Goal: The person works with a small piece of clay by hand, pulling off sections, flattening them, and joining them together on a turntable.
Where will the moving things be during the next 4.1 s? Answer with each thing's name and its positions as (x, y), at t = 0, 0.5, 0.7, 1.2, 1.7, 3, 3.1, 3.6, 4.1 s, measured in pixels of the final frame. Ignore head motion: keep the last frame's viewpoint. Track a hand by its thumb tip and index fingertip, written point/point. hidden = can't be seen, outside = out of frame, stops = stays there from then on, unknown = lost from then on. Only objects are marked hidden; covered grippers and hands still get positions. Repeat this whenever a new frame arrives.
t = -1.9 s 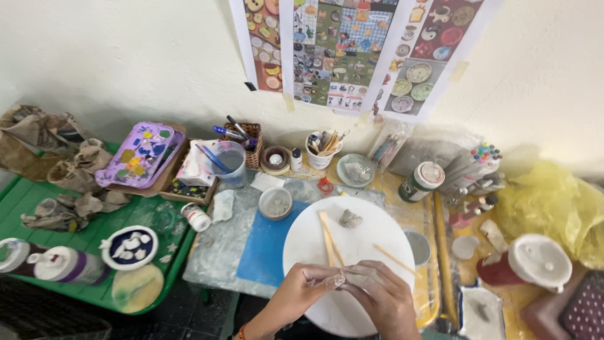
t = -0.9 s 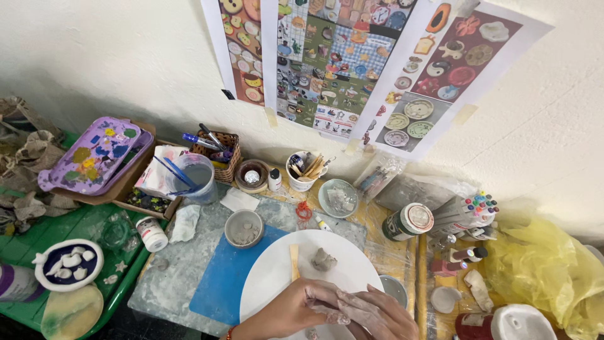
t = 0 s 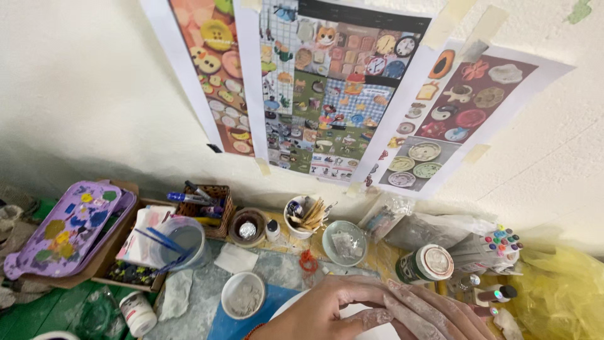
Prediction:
left hand: (381, 320)/(391, 311) (377, 300)/(376, 290) (375, 274)/(383, 269) (317, 200)/(365, 198) (303, 201)/(360, 188) (308, 207)/(363, 194) (303, 205)/(353, 186) (312, 209)/(368, 198) (310, 215)/(350, 195)
right hand: (395, 309)/(391, 289) (385, 293)/(387, 269) (383, 279)/(388, 256) (345, 276)/(342, 238) (337, 303)/(343, 245) (343, 335)/(348, 256) outside/(336, 270) outside/(347, 259) (328, 330)/(325, 274)

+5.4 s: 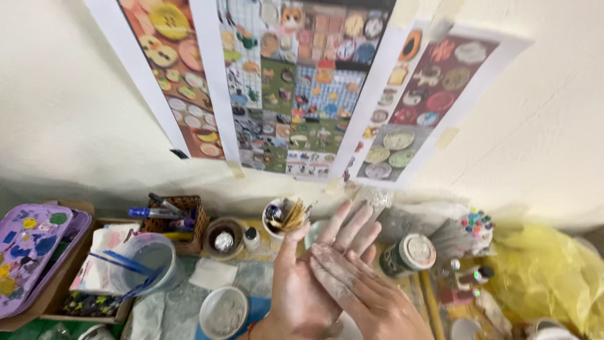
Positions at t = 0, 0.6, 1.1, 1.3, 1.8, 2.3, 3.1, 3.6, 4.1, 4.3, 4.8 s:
left hand: (302, 223)/(353, 200) (287, 224)/(328, 186) (301, 223)/(343, 195) (322, 231)/(364, 212) (310, 226)/(339, 198) (311, 226)/(353, 204) (312, 235)/(354, 216) (306, 228)/(340, 203) (321, 233)/(369, 214) (334, 241)/(381, 229) (380, 300)/(385, 285)
right hand: (342, 305)/(323, 262) (330, 324)/(317, 276) (333, 335)/(323, 270) outside/(327, 274) outside/(326, 268) outside/(328, 263) outside/(335, 266) outside/(333, 293) (335, 327)/(327, 267) (345, 298)/(340, 264) (380, 279)/(394, 271)

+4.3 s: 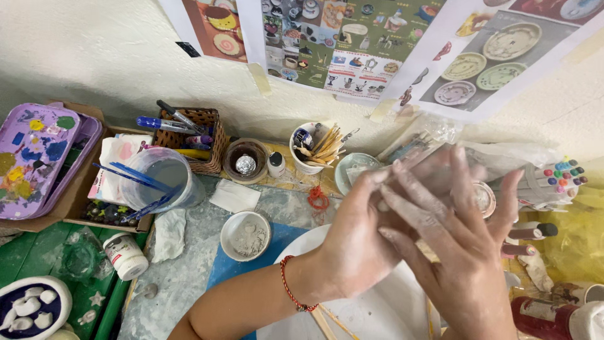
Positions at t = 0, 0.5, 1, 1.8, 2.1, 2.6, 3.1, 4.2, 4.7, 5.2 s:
small piece of grey clay: hidden (452, 221) (444, 236) (461, 251) (462, 254) (466, 248) (451, 252) hidden hidden hidden
left hand: (387, 165)/(449, 157) (443, 244)/(446, 227) (426, 248)/(432, 229) (435, 256)/(450, 244) (435, 256)/(449, 244) (442, 258)/(453, 246) (442, 271)/(453, 250) (446, 244)/(454, 235) (441, 257)/(452, 243) (429, 266)/(439, 246)
right hand: (386, 235)/(387, 196) (443, 219)/(468, 211) (442, 243)/(462, 230) (456, 271)/(478, 251) (468, 261)/(479, 250) (468, 261)/(486, 245) (449, 270)/(474, 244) (451, 233)/(465, 211) (446, 242)/(472, 224) (443, 251)/(465, 235)

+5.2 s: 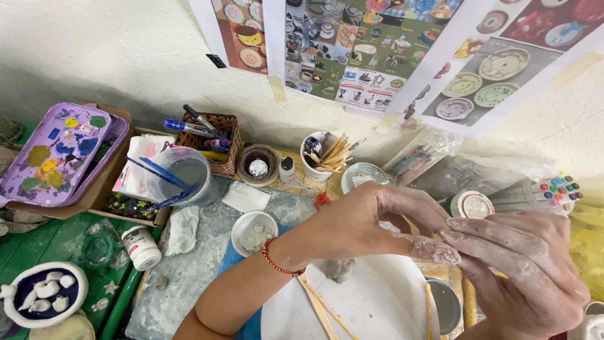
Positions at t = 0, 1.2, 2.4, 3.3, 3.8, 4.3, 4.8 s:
small piece of grey clay: hidden hidden (382, 243) (370, 237) (366, 222) (328, 222) hidden
left hand: (431, 257)/(441, 241) (339, 140)/(400, 133) (334, 150)/(446, 130) (323, 140)/(427, 118) (336, 134)/(409, 110) (321, 155)/(365, 125) (164, 118)/(209, 74)
right hand: (444, 247)/(464, 231) (393, 276)/(376, 230) (384, 252)/(443, 170) (375, 247)/(378, 211) (372, 237)/(383, 205) (336, 243)/(335, 211) (298, 225)/(295, 207)

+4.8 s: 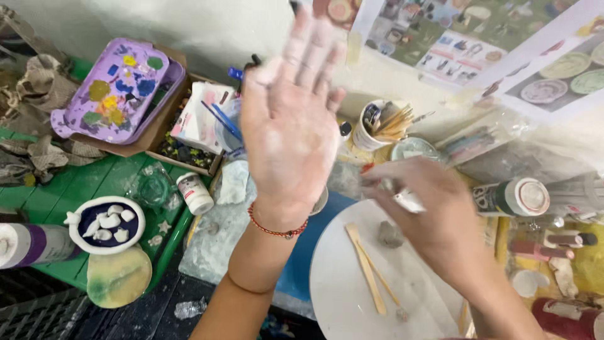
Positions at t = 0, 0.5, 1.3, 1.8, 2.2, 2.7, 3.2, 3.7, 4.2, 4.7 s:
small piece of grey clay: hidden hidden hidden hidden (485, 306) (495, 312) (493, 289) (500, 269) (496, 304) (489, 301)
left hand: (271, 73)/(315, 31) (406, 159)/(396, 154) (446, 311)/(475, 287) (476, 294)/(482, 276) (482, 304)/(489, 305) (493, 317)/(490, 308) (476, 292)/(485, 287) (482, 292)/(485, 262) (477, 292)/(475, 285) (477, 300)/(482, 291)
right hand: (371, 199)/(373, 181) (342, 202)/(342, 184) (506, 302)/(509, 294) (498, 297)/(505, 290) (477, 309)/(490, 304) (488, 319)/(511, 315) (491, 292)/(503, 301) (497, 283)/(517, 287) (509, 314)/(544, 318) (491, 303)/(520, 313)

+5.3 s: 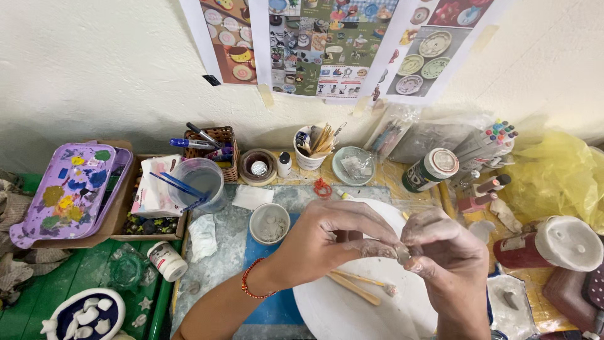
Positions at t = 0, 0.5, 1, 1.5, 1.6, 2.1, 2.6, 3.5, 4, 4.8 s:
small piece of grey clay: (402, 254) (404, 249) (403, 247) (405, 257) (407, 256) (416, 279) (416, 261) (415, 249) (407, 245) hidden
left hand: (385, 252)/(393, 243) (388, 248)/(397, 243) (390, 249)/(399, 240) (401, 264)/(405, 252) (398, 263)/(404, 252) (407, 274)/(416, 272) (401, 264)/(412, 260) (406, 253)/(414, 249) (401, 248)/(406, 243) (404, 271)/(411, 260)
right hand: (408, 266)/(417, 247) (401, 260)/(416, 251) (409, 237)/(420, 241) (406, 257)/(414, 253) (404, 270)/(417, 255) (412, 290)/(424, 264) (416, 270)/(430, 254) (412, 257)/(431, 250) (404, 257)/(424, 244) (401, 265)/(416, 253)

